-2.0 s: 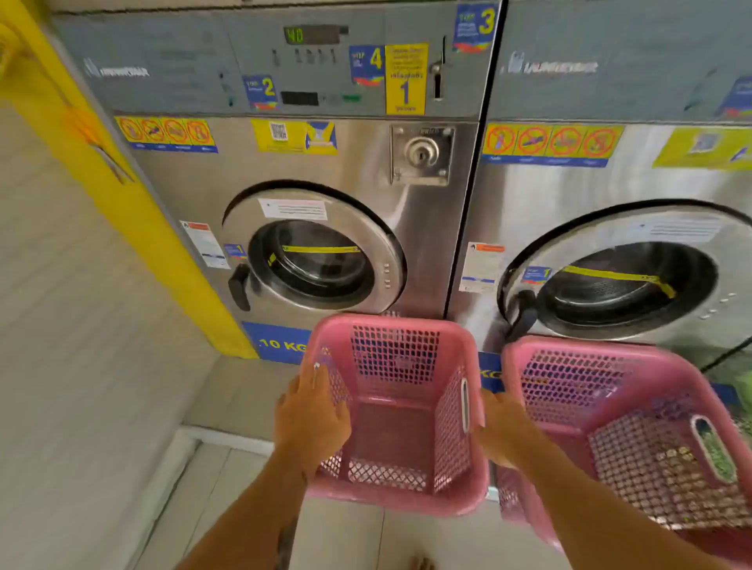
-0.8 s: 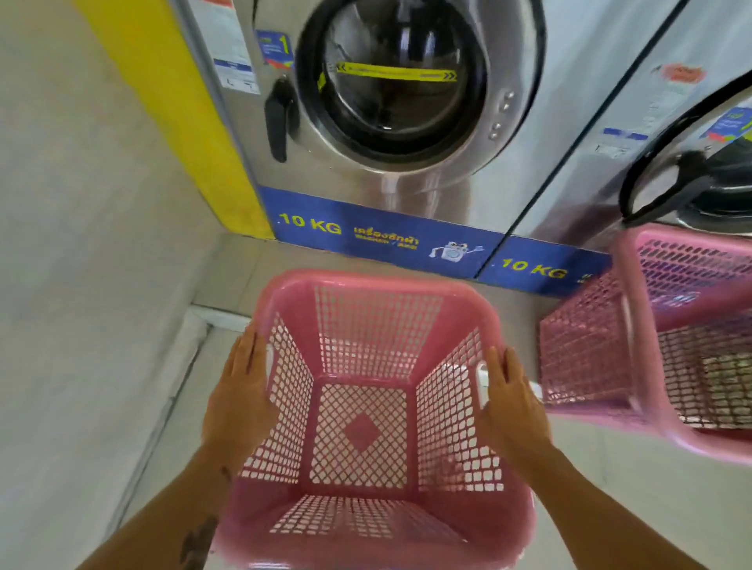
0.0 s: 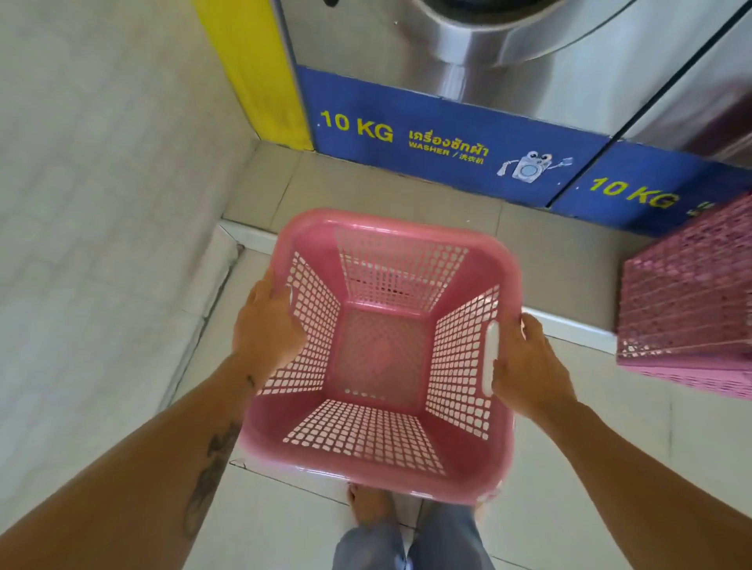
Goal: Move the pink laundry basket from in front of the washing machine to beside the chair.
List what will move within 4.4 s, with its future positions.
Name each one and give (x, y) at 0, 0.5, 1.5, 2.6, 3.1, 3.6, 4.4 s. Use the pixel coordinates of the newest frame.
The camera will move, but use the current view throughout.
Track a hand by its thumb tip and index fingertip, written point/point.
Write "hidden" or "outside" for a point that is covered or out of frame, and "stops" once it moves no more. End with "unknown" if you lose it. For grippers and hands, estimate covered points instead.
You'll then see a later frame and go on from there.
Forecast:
pink laundry basket: (383, 356) (369, 323) stops
pink laundry basket: (691, 303) (691, 303) (693, 296) (642, 419) (716, 449) stops
left hand: (293, 321)/(292, 288) (600, 228)/(608, 214) outside (590, 430)/(613, 360) (747, 458)/(737, 421) outside outside
right hand: (490, 363)/(499, 315) outside outside outside outside outside outside

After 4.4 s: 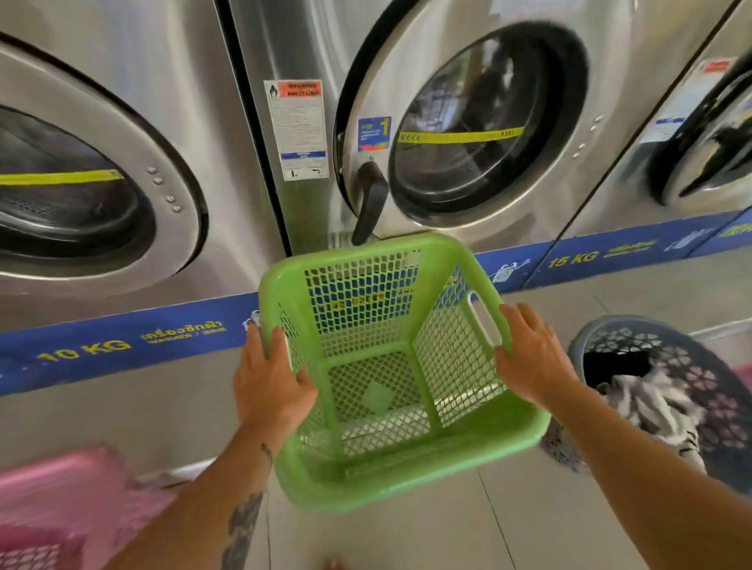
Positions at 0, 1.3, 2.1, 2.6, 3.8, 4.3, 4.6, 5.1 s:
green laundry basket: (394, 370) (392, 531) (369, 502) (370, 508) (333, 441) stops
left hand: (303, 373)/(278, 329) outside/(230, 498) outside/(223, 508) outside/(219, 545) unknown
right hand: (501, 355)/(503, 310) (520, 517)/(498, 445) (457, 519)/(442, 450) (454, 545)/(446, 484) unknown

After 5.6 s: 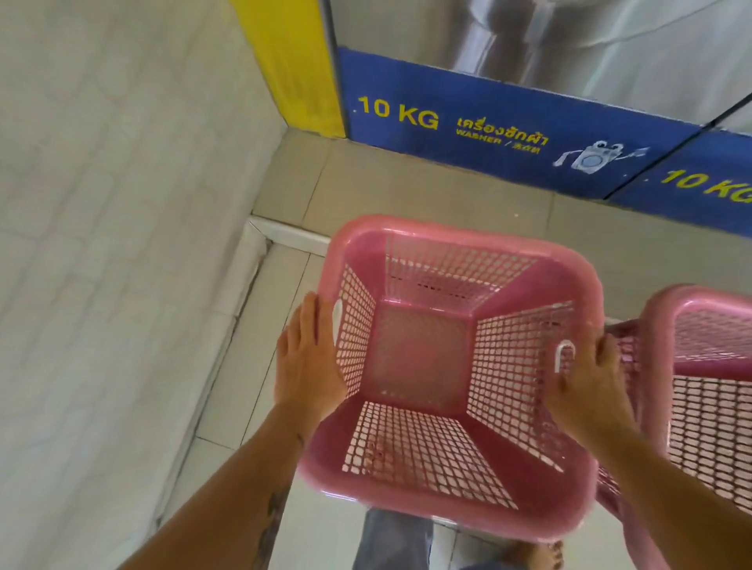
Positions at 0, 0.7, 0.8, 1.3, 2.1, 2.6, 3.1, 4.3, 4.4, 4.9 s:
pink laundry basket: (447, 374) (431, 497) outside outside hidden hidden hidden hidden hidden hidden
left hand: (354, 369)/(325, 298) (274, 523)/(231, 447) outside unknown
right hand: (554, 372)/(578, 319) (604, 437)/(593, 341) (638, 500)/(614, 389) unknown

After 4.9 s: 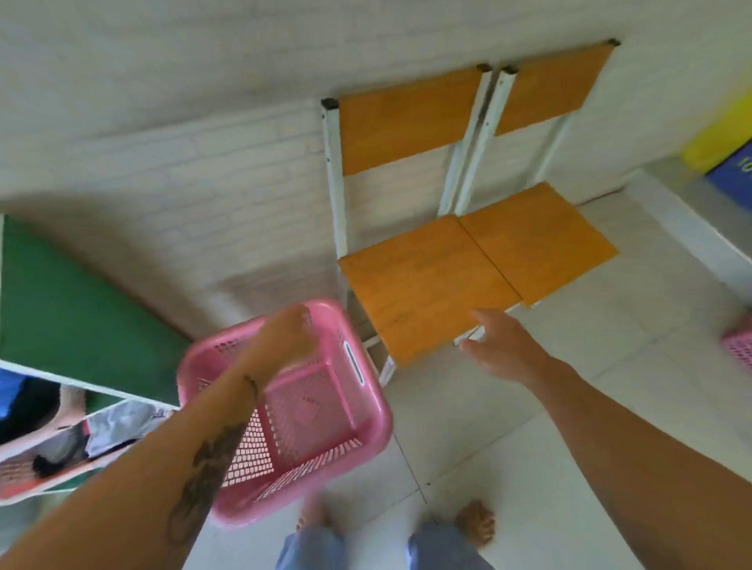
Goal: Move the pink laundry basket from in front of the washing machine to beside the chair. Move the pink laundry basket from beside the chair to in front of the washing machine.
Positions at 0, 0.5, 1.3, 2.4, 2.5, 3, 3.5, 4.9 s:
pink laundry basket: (740, 341) (740, 341) (740, 341) (740, 341) (740, 341) outside outside outside
left hand: (315, 330)/(322, 310) (711, 286)/(703, 252) outside outside outside outside outside outside
right hand: (474, 340)/(482, 309) outside outside outside outside outside outside outside

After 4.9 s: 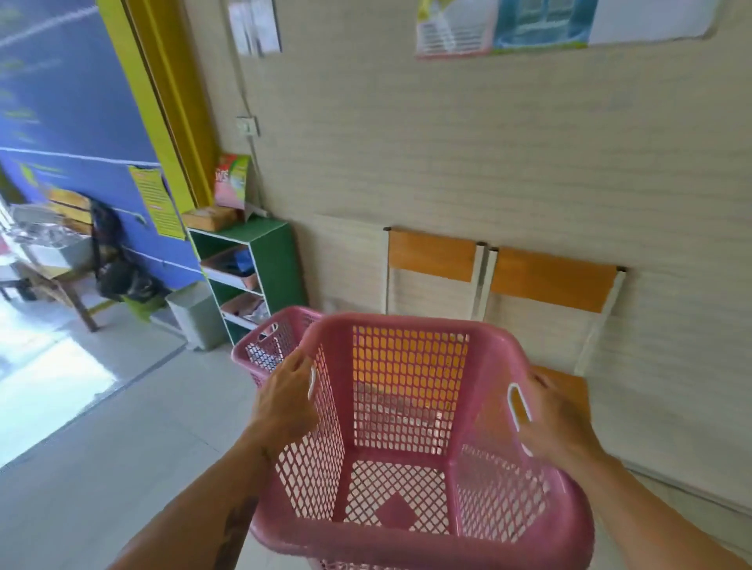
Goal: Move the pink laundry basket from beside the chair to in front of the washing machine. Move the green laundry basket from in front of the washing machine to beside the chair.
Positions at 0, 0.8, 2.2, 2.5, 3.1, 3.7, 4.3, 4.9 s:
pink laundry basket: (421, 447) (294, 271) (293, 339) (298, 345) stops
left hand: (313, 402)/(317, 360) (238, 238)/(240, 220) (262, 318)/(267, 317) (272, 280)/(282, 281) (327, 270)/(343, 272) (518, 472)/(542, 490) unknown
right hand: (519, 418)/(516, 373) (355, 255)/(357, 229) (322, 338)/(331, 325) (318, 300)/(335, 296) (334, 310)/(358, 310) outside unknown

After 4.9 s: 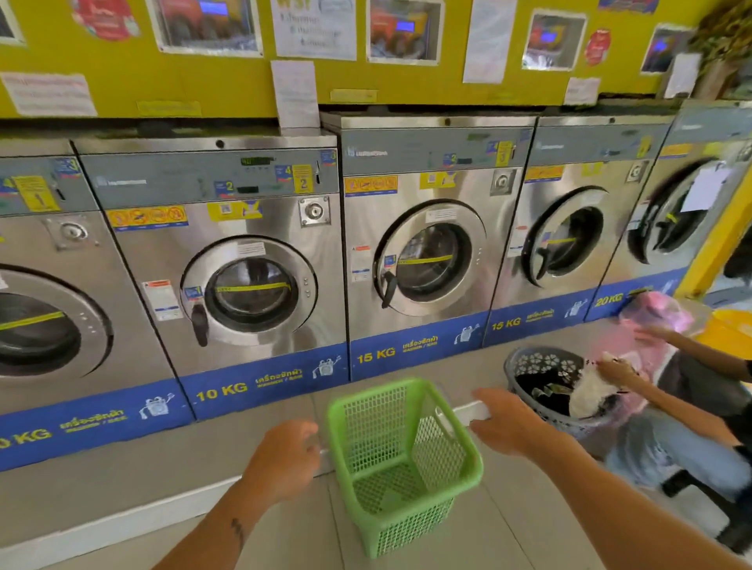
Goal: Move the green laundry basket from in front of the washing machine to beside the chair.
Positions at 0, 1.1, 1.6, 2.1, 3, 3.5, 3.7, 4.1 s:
green laundry basket: (402, 464) (401, 466) (414, 431) (406, 430) outside hidden hidden hidden
left hand: (315, 439)/(312, 437) (350, 469)/(340, 432) (352, 419)/(339, 389) (316, 430)/(302, 392) unknown
right hand: (468, 417)/(471, 394) (449, 431)/(440, 396) (470, 379)/(456, 354) (485, 368)/(471, 349) outside unknown

